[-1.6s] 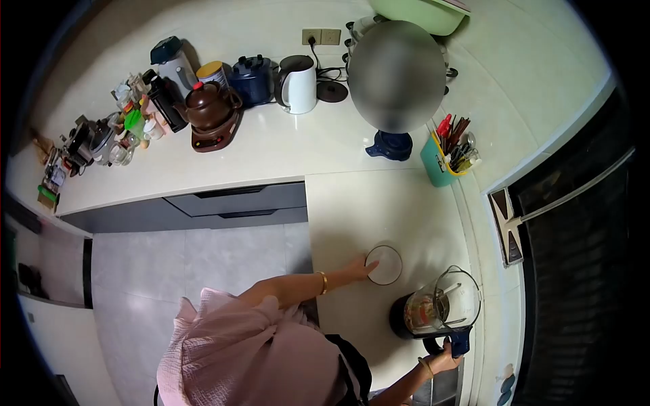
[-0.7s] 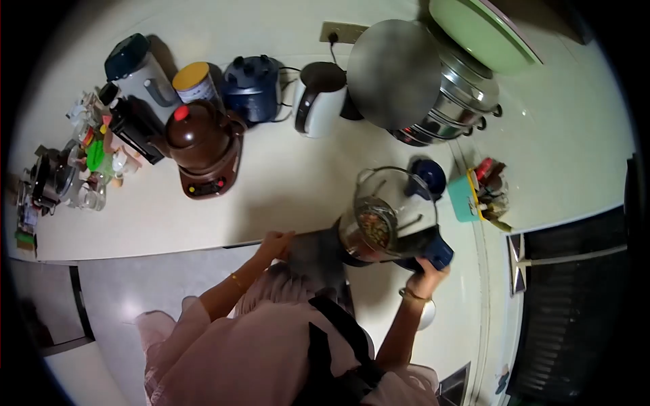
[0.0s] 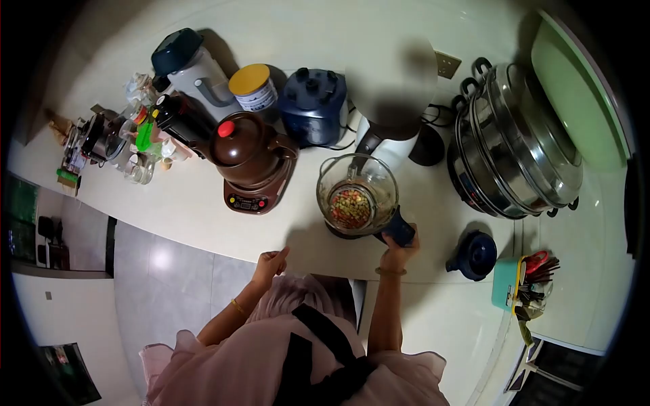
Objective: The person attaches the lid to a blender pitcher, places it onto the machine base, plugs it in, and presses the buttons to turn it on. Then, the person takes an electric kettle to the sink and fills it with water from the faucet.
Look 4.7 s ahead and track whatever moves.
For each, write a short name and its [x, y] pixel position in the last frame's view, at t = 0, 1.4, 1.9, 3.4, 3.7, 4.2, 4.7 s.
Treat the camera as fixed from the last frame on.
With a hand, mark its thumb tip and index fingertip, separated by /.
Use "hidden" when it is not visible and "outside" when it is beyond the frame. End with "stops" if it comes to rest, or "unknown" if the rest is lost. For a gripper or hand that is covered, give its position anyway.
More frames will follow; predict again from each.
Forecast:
glass blender pitcher with blue handle: [356, 199] [349, 213] stops
dark blue blender lid: [475, 255] [479, 217] [364, 186] [357, 193] [362, 190] [361, 190] [354, 192]
left hand: [287, 248]/[280, 266] [310, 261]/[312, 265] [266, 266]/[271, 270] [253, 260]/[256, 264] [272, 245]/[276, 249] [279, 240]/[283, 244] [277, 247]/[283, 251]
right hand: [384, 230]/[399, 226] [457, 267]/[481, 251] [376, 242]/[376, 204] [377, 250]/[419, 218] [385, 248]/[410, 226] [387, 244]/[407, 224] [369, 238]/[386, 191]

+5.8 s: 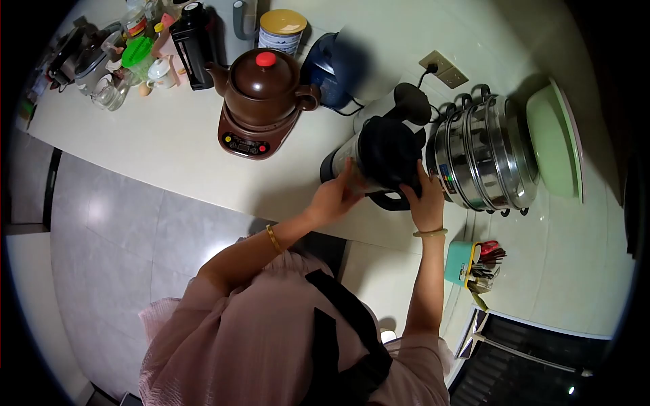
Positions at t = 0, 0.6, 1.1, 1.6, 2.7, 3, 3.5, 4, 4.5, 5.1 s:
dark blue blender lid: [389, 152] [378, 152] [386, 153] [397, 161] [393, 153] [395, 153] [395, 156] [390, 152] [389, 150] [422, 147]
left hand: [359, 198]/[346, 157] [346, 193]/[337, 160] [332, 174]/[327, 151] [405, 146]/[407, 114] [308, 157]/[303, 137] [300, 171]/[296, 157] [397, 218]/[401, 198] [395, 208]/[388, 207] [399, 210]/[395, 201] [385, 214]/[388, 202]
right hand: [403, 187]/[420, 162] [383, 151]/[394, 120] [401, 181]/[426, 148] [408, 205]/[417, 193] [405, 206]/[416, 188] [404, 199]/[424, 181] [412, 190]/[423, 183] [400, 193]/[412, 196] [398, 182]/[418, 172] [443, 188]/[448, 177]

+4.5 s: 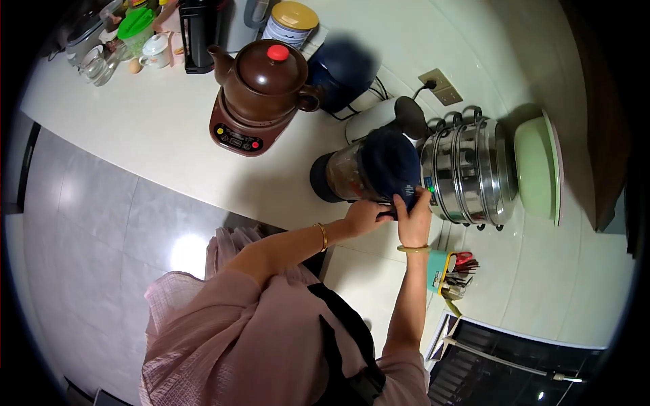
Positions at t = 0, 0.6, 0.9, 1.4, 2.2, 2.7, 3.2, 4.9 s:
dark blue blender lid: [391, 163] [422, 165] [397, 167] [391, 166] [384, 159] [392, 166] [394, 168] [385, 157]
left hand: [390, 221]/[386, 212] [376, 223]/[379, 212] [355, 222]/[359, 213] [341, 221]/[344, 215] [319, 216]/[322, 211] [309, 187]/[313, 182] [324, 166]/[328, 159] [347, 135]/[345, 149]
right hand: [397, 195]/[416, 188] [439, 205]/[443, 195] [417, 202]/[428, 190] [405, 202]/[416, 188] [381, 162]/[393, 142] [388, 217]/[413, 203] [399, 212]/[407, 204] [386, 204]/[396, 198]

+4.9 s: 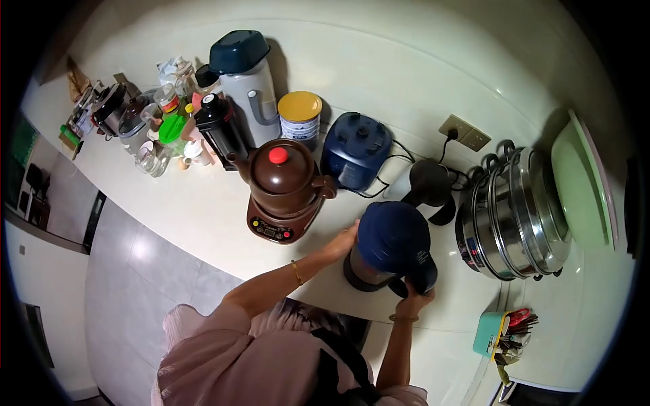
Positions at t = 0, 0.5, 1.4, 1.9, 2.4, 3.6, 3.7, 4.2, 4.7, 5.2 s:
glass blender pitcher with blue handle: [376, 260] [374, 213] [379, 97] [377, 107] stops
dark blue blender lid: [394, 236] [401, 166] [393, 53] [393, 63] stops
white electric kettle with dark lid: [420, 185] [420, 185] [420, 185] [420, 185] [420, 185] [389, 223] stops
black power plug with cord: hidden hidden hidden hidden hidden [457, 161] [455, 160] [466, 154] [479, 145] [478, 144]
left hand: [357, 219]/[365, 230] [329, 172]/[345, 146] [348, 56]/[353, 63] [345, 67]/[353, 77] [327, 91]/[325, 88] [368, 250]/[360, 235] stops
right hand: [405, 282]/[418, 274] [456, 246]/[472, 225] [425, 90]/[429, 90] [420, 98]/[425, 100] [458, 140]/[458, 138] [444, 173]/[445, 164] [442, 172]/[443, 164] [458, 166]/[461, 165] [469, 154]/[467, 154] [466, 154]/[471, 155]

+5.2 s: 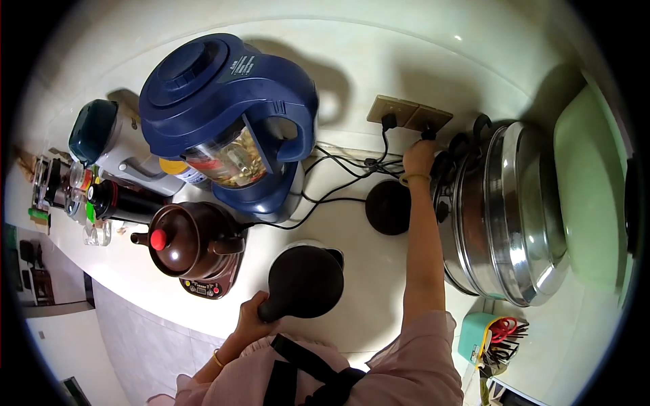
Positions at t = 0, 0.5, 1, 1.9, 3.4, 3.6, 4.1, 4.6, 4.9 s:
black power plug with cord: [429, 133] [425, 130] [420, 128] [414, 137] [415, 160] [397, 210] [367, 263] stops
black power plug with cord: [371, 163] [371, 163] [371, 163] [371, 163] [371, 163] [371, 163] [371, 163] [374, 165] [378, 177]
left hand: [279, 319]/[270, 302] [278, 318]/[271, 300] [279, 319]/[272, 300] [272, 326]/[260, 303] [254, 304]/[254, 300] [254, 302]/[256, 298] [254, 300]/[256, 297] [254, 299]/[257, 295] [255, 295]/[259, 292]
right hand: [416, 143]/[426, 142] [406, 139]/[424, 142] [407, 131]/[426, 140] [366, 214]/[368, 206] [406, 159]/[420, 158] [386, 212]/[402, 216] [371, 246]/[374, 245] [383, 172]/[385, 168] [388, 172]/[388, 175]

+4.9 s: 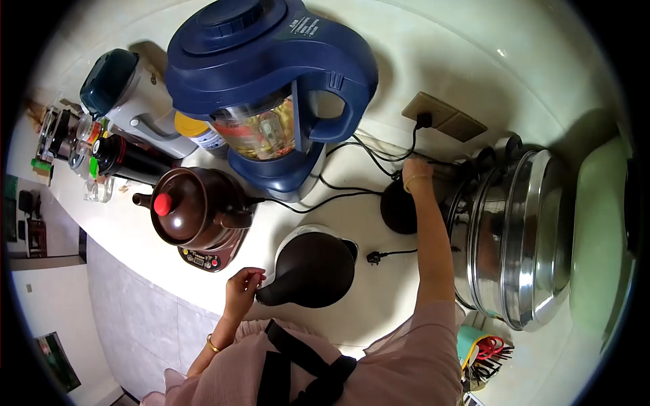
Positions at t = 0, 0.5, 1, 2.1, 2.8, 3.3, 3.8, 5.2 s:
black power plug with cord: [400, 174] [399, 182] [460, 141] [457, 140] [455, 135] stops
left hand: [257, 275]/[261, 272] [257, 277]/[261, 275] [256, 278]/[260, 277] [258, 277]/[263, 275] [259, 276]/[265, 275] [238, 282]/[240, 278] [183, 265]/[180, 260] [174, 236]/[173, 222]
right hand: [410, 170]/[410, 173] [395, 192]/[400, 183] [448, 147]/[443, 149] [442, 148]/[455, 151] [431, 145]/[438, 145] [433, 142]/[438, 149] [347, 304]/[345, 309] [220, 235]/[230, 223]

